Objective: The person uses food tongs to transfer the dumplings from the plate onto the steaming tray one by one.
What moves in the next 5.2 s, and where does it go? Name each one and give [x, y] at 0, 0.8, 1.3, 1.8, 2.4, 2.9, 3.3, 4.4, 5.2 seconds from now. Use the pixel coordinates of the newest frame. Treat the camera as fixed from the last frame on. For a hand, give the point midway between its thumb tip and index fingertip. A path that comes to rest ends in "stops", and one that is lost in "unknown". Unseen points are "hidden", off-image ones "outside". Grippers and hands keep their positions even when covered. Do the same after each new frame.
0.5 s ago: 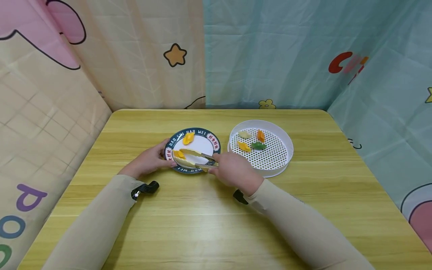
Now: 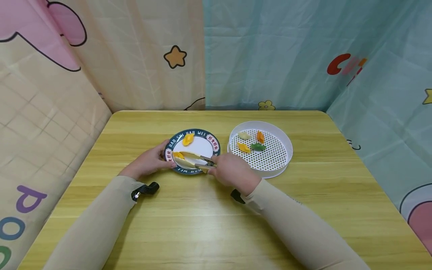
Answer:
metal food tongs with cream tips: [199, 162] [199, 162] [199, 162] [198, 162] [200, 158] [248, 135] [282, 137] [288, 145] [288, 136]
yellow dumpling: [178, 155] [178, 156] [178, 156] [178, 156] [179, 152] [225, 122] [261, 124] [270, 138] [270, 140]
right hand: [209, 171] [208, 172] [209, 172] [209, 171] [211, 165] [258, 145] [292, 147] [304, 157] [302, 149]

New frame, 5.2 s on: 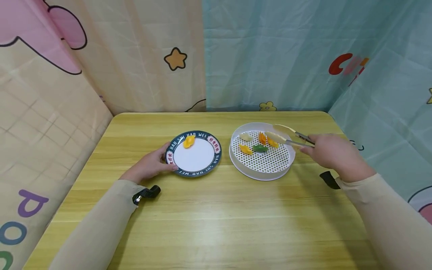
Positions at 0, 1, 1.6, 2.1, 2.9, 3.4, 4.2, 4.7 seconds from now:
metal food tongs with cream tips: [290, 137] [216, 136] [210, 138] [208, 142] [211, 143] [218, 138] [261, 139] [280, 153]
yellow dumpling: [189, 141] [189, 141] [189, 141] [189, 140] [194, 140] [202, 133] [240, 132] [257, 148]
right hand: [305, 150] [226, 143] [219, 147] [218, 147] [220, 150] [231, 146] [274, 142] [294, 156]

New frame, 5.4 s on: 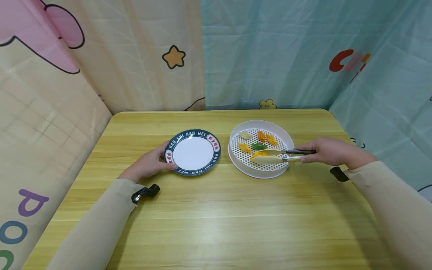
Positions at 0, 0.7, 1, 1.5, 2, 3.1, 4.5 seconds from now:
metal food tongs with cream tips: [283, 156] [283, 156] [283, 156] [278, 144] [233, 143] [197, 149] [197, 153]
right hand: [295, 157] [295, 157] [296, 157] [291, 148] [245, 154] [206, 156] [211, 159]

